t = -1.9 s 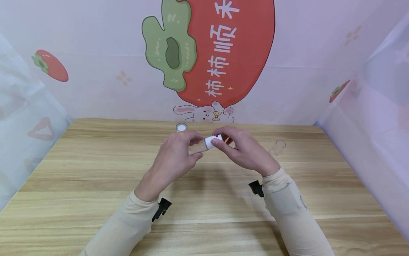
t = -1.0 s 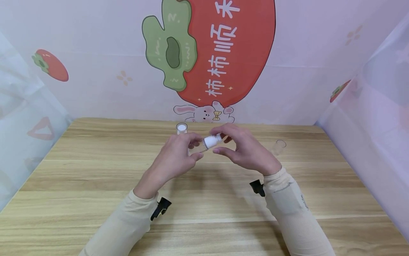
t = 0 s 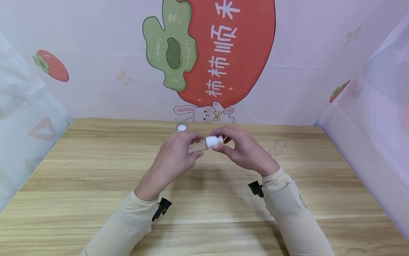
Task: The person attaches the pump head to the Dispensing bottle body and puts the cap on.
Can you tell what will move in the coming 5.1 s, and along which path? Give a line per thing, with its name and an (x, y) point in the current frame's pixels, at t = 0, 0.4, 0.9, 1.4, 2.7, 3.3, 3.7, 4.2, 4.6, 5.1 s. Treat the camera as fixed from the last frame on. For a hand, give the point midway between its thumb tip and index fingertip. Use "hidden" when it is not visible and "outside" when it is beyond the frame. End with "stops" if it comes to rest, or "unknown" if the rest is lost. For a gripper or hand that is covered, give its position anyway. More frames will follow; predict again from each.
clear dispensing bottle body: (197, 146) (198, 144) (197, 144) (191, 140) (178, 131) stops
white pump head: (214, 141) (215, 140) (214, 139) (207, 133) (190, 117) (190, 117) (192, 119) stops
left hand: (200, 147) (200, 145) (199, 144) (195, 140) (181, 129) stops
right hand: (208, 145) (208, 144) (209, 141) (211, 140) (220, 142) (241, 136) (252, 134) (263, 135) (267, 138) (268, 140)

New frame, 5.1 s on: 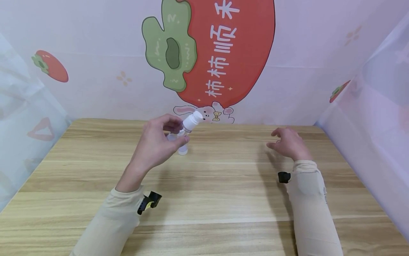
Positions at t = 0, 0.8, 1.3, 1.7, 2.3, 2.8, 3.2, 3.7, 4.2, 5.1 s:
clear dispensing bottle body: (179, 133) (179, 133) (180, 134) (181, 135) (182, 137) (185, 139) (187, 141) (190, 145) (191, 147) (192, 148)
white pump head: (192, 120) (193, 121) (194, 121) (195, 122) (197, 124) (199, 127) (202, 131) (206, 136) (208, 138) (207, 142)
clear plastic cap: hidden (275, 148) (274, 147) (275, 146) (273, 141) (269, 136) (263, 134) (256, 134) (249, 134) (235, 138)
left hand: (182, 132) (183, 133) (183, 133) (184, 134) (186, 134) (189, 137) (191, 140) (194, 146) (195, 148) (195, 149)
right hand: (268, 140) (270, 145) (271, 145) (273, 142) (269, 137) (265, 134) (261, 134) (255, 134) (247, 134) (236, 138)

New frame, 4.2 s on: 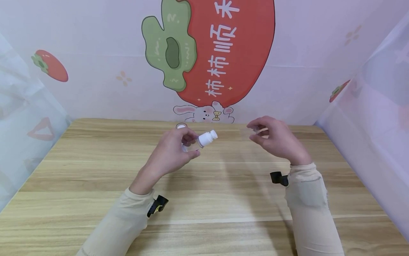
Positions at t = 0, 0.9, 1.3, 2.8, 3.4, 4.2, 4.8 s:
white pump head: (208, 138) (207, 141) (207, 143) (208, 147) (209, 147) (210, 147) (212, 148)
clear plastic cap: (249, 133) (235, 137) (233, 138) (222, 143) (219, 144) (215, 146) (214, 148)
left hand: (195, 147) (195, 149) (195, 150) (195, 153) (196, 154) stops
right hand: (247, 133) (236, 138) (234, 140) (223, 144) (221, 145) (217, 148) (214, 151)

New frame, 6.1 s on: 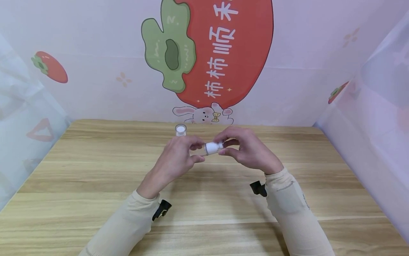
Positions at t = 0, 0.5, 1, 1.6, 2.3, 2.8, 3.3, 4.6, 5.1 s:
clear dispensing bottle body: (198, 151) (200, 152) (199, 151) (201, 151) (187, 148) (171, 137) (163, 132) (159, 143) (159, 144)
white pump head: (213, 147) (215, 148) (215, 147) (216, 145) (202, 141) (184, 123) (170, 115) (163, 127) (161, 129)
clear plastic cap: (215, 147) (217, 147) (216, 146) (218, 144) (204, 139) (186, 121) (171, 113) (163, 124) (161, 127)
left hand: (202, 154) (204, 155) (204, 154) (205, 152) (190, 149) (175, 134) (165, 128) (158, 136) (158, 139)
right hand: (213, 150) (214, 151) (213, 150) (215, 147) (218, 142) (218, 144) (217, 146) (215, 151) (213, 153)

